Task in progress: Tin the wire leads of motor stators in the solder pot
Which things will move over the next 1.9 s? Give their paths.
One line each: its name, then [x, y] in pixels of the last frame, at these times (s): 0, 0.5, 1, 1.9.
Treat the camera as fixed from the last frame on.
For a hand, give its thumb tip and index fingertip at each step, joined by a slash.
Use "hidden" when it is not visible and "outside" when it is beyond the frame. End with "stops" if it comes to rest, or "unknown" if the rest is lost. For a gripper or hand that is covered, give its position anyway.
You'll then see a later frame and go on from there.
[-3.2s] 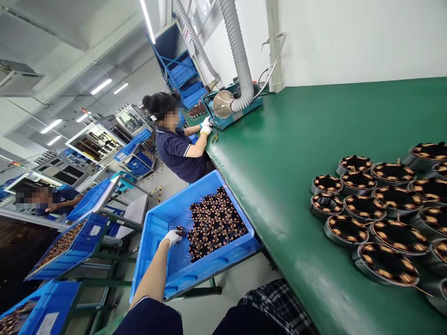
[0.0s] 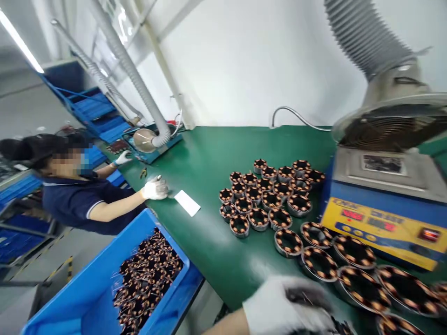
copper-wound motor stator: [309, 305] [304, 318] [299, 330] [298, 328]
left hand: [339, 318]/[322, 297] [315, 310]/[318, 291] [296, 293]/[288, 274] [298, 269]/[299, 274]

